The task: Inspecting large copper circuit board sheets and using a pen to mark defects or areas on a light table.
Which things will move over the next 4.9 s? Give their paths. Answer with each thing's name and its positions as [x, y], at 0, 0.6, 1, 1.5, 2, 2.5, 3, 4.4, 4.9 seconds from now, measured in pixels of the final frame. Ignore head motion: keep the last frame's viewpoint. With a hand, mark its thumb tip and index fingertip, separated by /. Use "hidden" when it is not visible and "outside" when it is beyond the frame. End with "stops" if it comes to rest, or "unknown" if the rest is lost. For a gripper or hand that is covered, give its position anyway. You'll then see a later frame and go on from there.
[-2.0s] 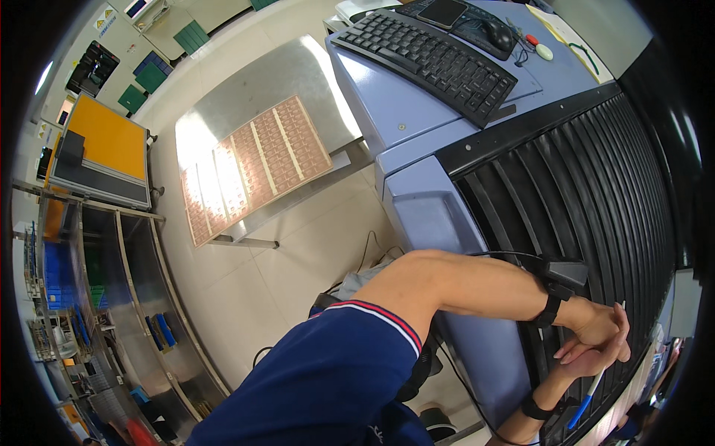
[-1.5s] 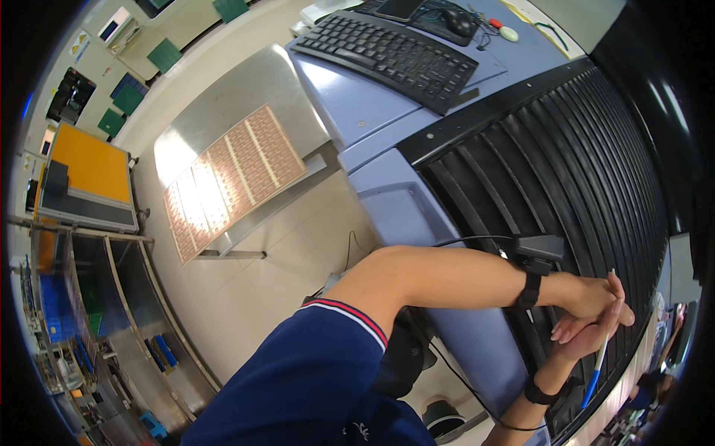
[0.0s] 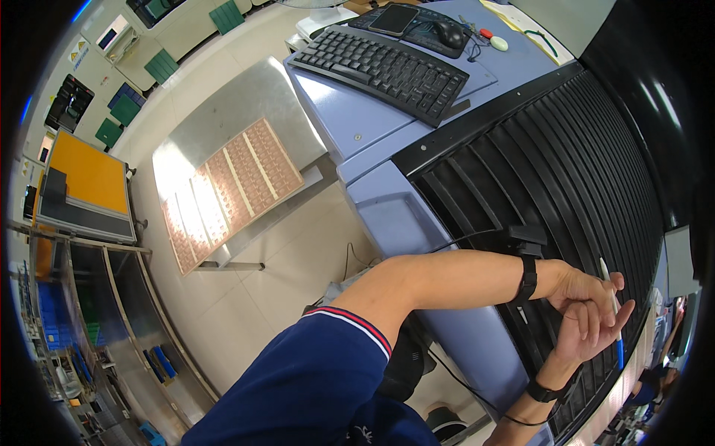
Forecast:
white pen with blue cap: [616, 312] [617, 312] [617, 312] [618, 316] [616, 331] [625, 321] [580, 287] [656, 325] [583, 280]
copper circuit board sheet: hidden hidden hidden hidden [626, 129] [626, 129] [602, 208] [673, 229] [607, 216]
right hand: [631, 300]/[620, 283] [632, 300]/[621, 278] [626, 303]/[617, 279] [630, 300]/[621, 272] [629, 290]/[629, 273] [630, 287]/[629, 280] [578, 271]/[588, 269] [667, 292]/[661, 273] [592, 264]/[597, 264]

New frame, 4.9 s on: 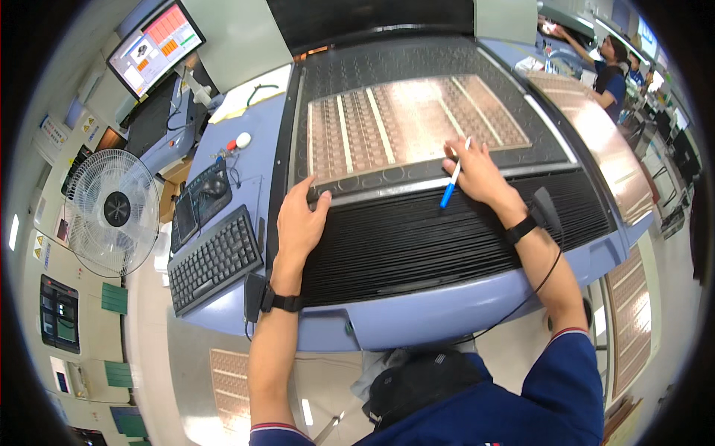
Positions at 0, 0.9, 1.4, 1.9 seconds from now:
white pen with blue cap: [456, 173] [438, 204] [435, 204] [430, 209]
copper circuit board sheet: [408, 124] [413, 145] [415, 142] [412, 137]
left hand: [321, 194]/[306, 179] [298, 200]/[282, 197] [304, 203]/[289, 201] [214, 264]/[188, 258]
right hand: [443, 159]/[449, 149] [428, 194]/[445, 185] [428, 195]/[445, 188] [426, 200]/[439, 186]

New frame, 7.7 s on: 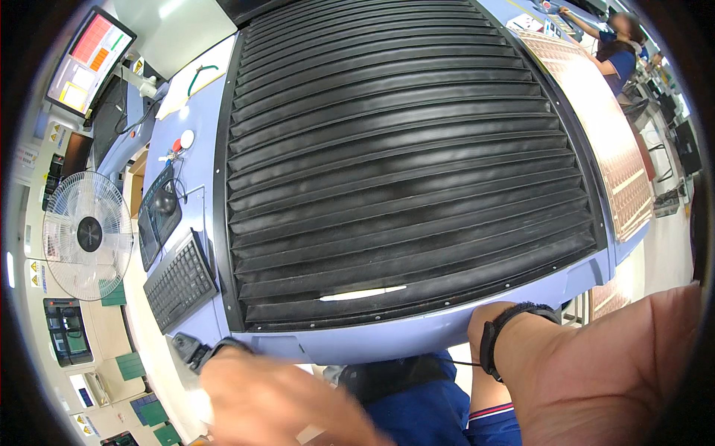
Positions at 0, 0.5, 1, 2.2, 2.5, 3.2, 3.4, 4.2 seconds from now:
white pen with blue cap: hidden hidden [483, 407] [503, 190] [499, 188] [457, 162] [477, 201] [503, 285]
copper circuit board sheet: hidden hidden hidden [297, 75] [297, 75] [317, 123] [319, 111] [299, 263]

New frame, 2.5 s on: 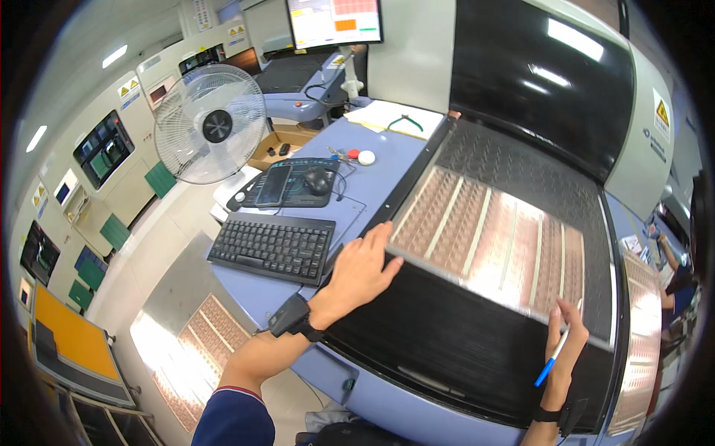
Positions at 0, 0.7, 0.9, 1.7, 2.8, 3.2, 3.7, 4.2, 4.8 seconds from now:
white pen with blue cap: [560, 345] [537, 316] [545, 345] [525, 415] [513, 426] [527, 429] [548, 435] stops
copper circuit board sheet: [497, 240] [489, 226] [493, 216] [383, 326] [386, 331] [393, 335] [197, 307] [209, 365] [212, 366]
left hand: [398, 259]/[387, 225] [381, 203]/[385, 192] [417, 294]/[388, 237] [256, 322]/[254, 294] [241, 321]/[246, 296] [244, 325]/[250, 300] [173, 374]/[177, 370] [205, 399]/[211, 397] [205, 398]/[216, 400]
right hand: [557, 310]/[561, 303] [527, 301]/[535, 284] [537, 314]/[545, 303] [497, 398]/[495, 398] [479, 417]/[481, 418] [495, 413]/[494, 416] [539, 421]/[533, 421] stops

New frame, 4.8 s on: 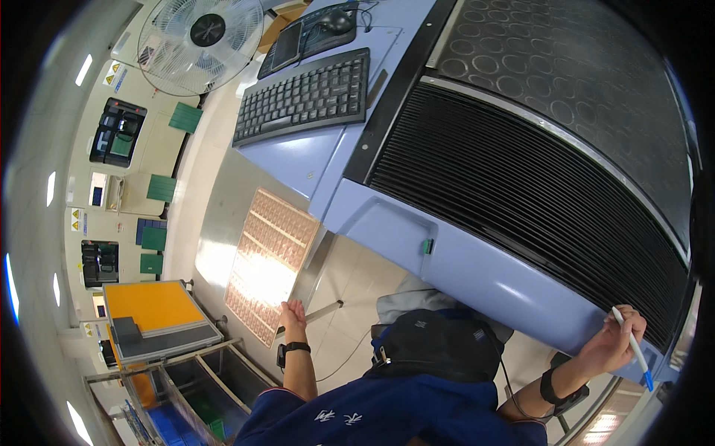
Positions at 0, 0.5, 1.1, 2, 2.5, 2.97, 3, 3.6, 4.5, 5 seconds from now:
white pen with blue cap: [633, 346] [606, 435] [569, 432] hidden [638, 379] [639, 374] [636, 379] hidden [592, 127] [554, 173]
copper circuit board sheet: [609, 418] [609, 418] [597, 436] hidden hidden hidden hidden hidden [626, 38] [621, 100]
left hand: [280, 301]/[291, 299] [294, 287]/[294, 279] [226, 175]/[256, 166] [317, 143]/[327, 149] [318, 143]/[324, 151] [327, 149]/[334, 156] [331, 150]/[338, 157] [346, 150]/[353, 154] [335, 151]/[343, 155] [325, 152]/[333, 156]
right hand: [629, 322]/[625, 317] [631, 416]/[638, 406] [571, 438]/[576, 438] unknown

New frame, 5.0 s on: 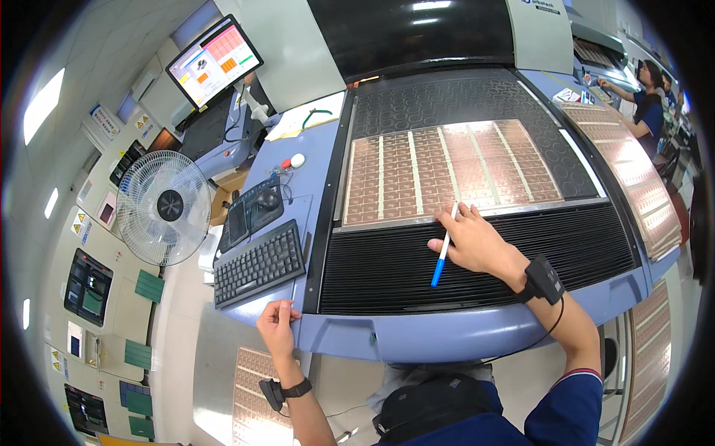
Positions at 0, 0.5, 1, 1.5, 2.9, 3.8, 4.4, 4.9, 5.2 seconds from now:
white pen with blue cap: [446, 244] [440, 251] [436, 214] [373, 193] [340, 204] [330, 197] [331, 188] [323, 186] [307, 189]
copper circuit board sheet: [447, 172] [459, 161] [459, 161] [459, 161] hidden hidden hidden hidden hidden
white craft knife: hidden hidden hidden hidden [427, 289] [430, 285] [431, 279] [403, 277] [354, 269]
left hand: [284, 301]/[291, 303] [244, 291]/[238, 285] [426, 241]/[416, 239] [374, 208]/[373, 203] [350, 195]/[349, 201] [334, 186]/[333, 191] [336, 180]/[336, 185] [328, 181]/[329, 187] [320, 185]/[323, 195]
right hand: [433, 243]/[444, 218] [429, 251]/[441, 223] [430, 216]/[445, 165] [467, 277]/[463, 270] [450, 297]/[446, 284] [422, 291]/[418, 283] [419, 283]/[419, 282] [383, 286]/[387, 287] [339, 279]/[347, 280]

